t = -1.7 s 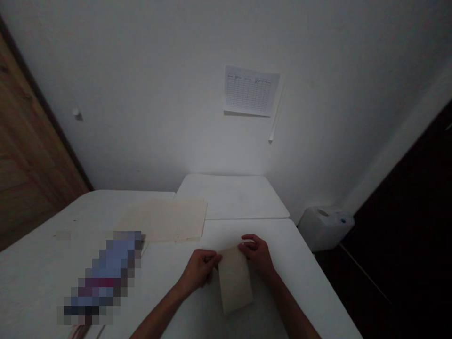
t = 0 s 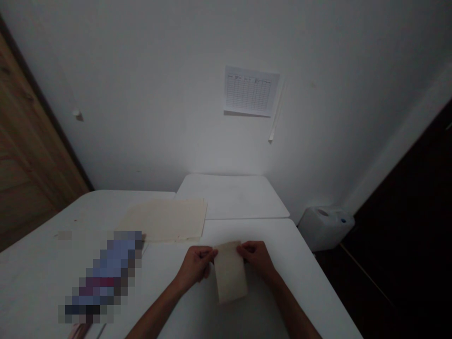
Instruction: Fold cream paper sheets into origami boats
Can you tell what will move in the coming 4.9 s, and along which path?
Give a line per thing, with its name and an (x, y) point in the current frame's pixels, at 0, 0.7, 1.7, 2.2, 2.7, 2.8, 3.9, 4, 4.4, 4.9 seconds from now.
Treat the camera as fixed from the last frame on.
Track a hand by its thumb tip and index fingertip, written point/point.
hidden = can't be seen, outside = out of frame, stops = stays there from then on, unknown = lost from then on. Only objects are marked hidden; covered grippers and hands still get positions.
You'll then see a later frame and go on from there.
folded cream paper sheet: (230, 272) (231, 264) (228, 258) (226, 253) (224, 250) (224, 249) (223, 245) (222, 243) (227, 241) (229, 255)
left hand: (218, 249)/(215, 264) (223, 253)/(218, 266) (219, 249)/(217, 261) (216, 246)/(214, 259) (214, 245)/(212, 257) (214, 245)/(212, 257) (209, 243)/(211, 247) (209, 250)/(211, 236) (215, 265)/(227, 247) (219, 250)/(216, 259)
right hand: (237, 248)/(237, 253) (241, 242)/(238, 246) (238, 246)/(237, 252) (238, 248)/(236, 255) (236, 250)/(237, 260) (236, 251)/(237, 261) (236, 252)/(238, 264) (237, 249)/(239, 262) (242, 244)/(241, 253) (250, 237)/(247, 247)

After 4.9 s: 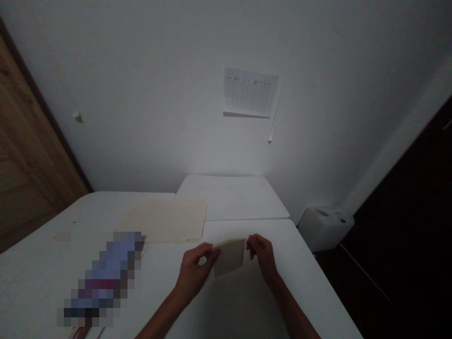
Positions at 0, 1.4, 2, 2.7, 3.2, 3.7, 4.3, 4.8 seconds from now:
folded cream paper sheet: (229, 256) (229, 288) (228, 290) (226, 286) (226, 282) (224, 283) (224, 287) (219, 278)
left hand: (219, 251)/(216, 260) (226, 256)/(225, 266) (226, 256)/(225, 265) (222, 253)/(222, 263) (219, 251)/(219, 260) (218, 250)/(218, 258) (216, 250)/(215, 260) (213, 248)/(213, 257)
right hand: (250, 237)/(247, 247) (234, 256)/(236, 258) (234, 258)/(235, 260) (238, 254)/(239, 260) (244, 257)/(245, 261) (241, 263)/(240, 265) (237, 284)/(236, 277) (237, 266)/(238, 267)

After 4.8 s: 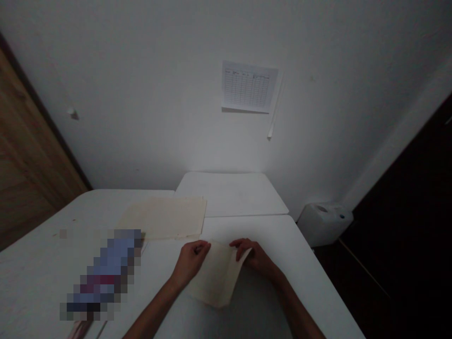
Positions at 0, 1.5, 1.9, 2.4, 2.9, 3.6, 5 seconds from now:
folded cream paper sheet: (219, 273) (233, 283) (235, 285) (236, 284) (235, 285) (230, 280) (229, 272)
left hand: (213, 244)/(213, 253) (226, 254)/(226, 262) (225, 253)/(224, 252) (225, 254)/(225, 253) (225, 253)/(225, 257) (220, 248)/(220, 252) (217, 248)/(217, 252)
right hand: (237, 261)/(237, 263) (233, 250)/(236, 251) (232, 253)/(236, 254) (233, 252)/(236, 253) (231, 253)/(235, 252) (237, 247)/(236, 245) (239, 251)/(236, 249)

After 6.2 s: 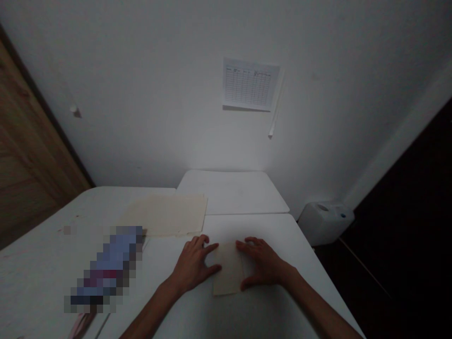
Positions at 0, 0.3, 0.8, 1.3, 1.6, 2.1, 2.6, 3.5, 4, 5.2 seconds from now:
left hand: (217, 268)/(219, 246) (216, 279)/(218, 245) (238, 270)/(239, 247) (227, 273)/(226, 248) (227, 274)/(227, 249) unknown

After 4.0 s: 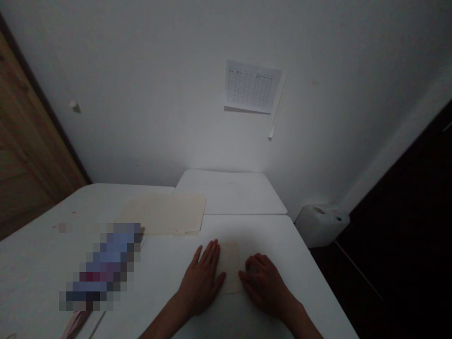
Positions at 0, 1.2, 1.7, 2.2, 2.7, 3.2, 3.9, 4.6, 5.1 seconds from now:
folded cream paper sheet: (230, 267) (227, 268) (229, 234) (228, 241) (226, 243) (223, 248) (224, 247) (227, 253) (225, 254)
left hand: (224, 273)/(224, 248) (214, 259)/(212, 239) (212, 254)/(216, 239) (215, 265)/(223, 263) (214, 271)/(223, 269) (212, 271)/(219, 267) (223, 255)/(225, 237) (215, 279)/(221, 265) (204, 285)/(217, 274)
right hand: (245, 282)/(241, 280) (234, 245)/(229, 240) (237, 250)/(233, 252) (236, 258)/(233, 253) (240, 251)/(236, 252) (232, 261)/(224, 253) (229, 253)/(227, 236) (242, 254)/(236, 245) (241, 272)/(236, 258)

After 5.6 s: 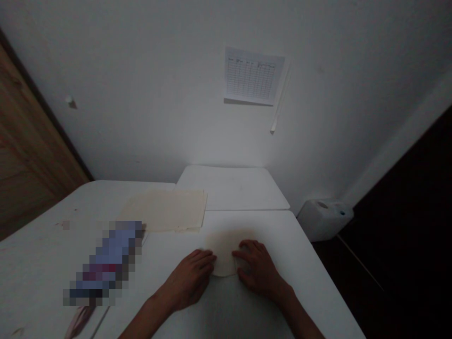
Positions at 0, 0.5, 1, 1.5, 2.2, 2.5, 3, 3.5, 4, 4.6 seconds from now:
left hand: (206, 276)/(219, 270) (208, 271)/(222, 265) (209, 268)/(220, 263) (221, 248)/(226, 248) (223, 246)/(228, 246) (224, 246)/(228, 247) (226, 245)/(229, 249) (227, 249)/(230, 250) (229, 269)/(232, 248) (231, 271)/(232, 249)

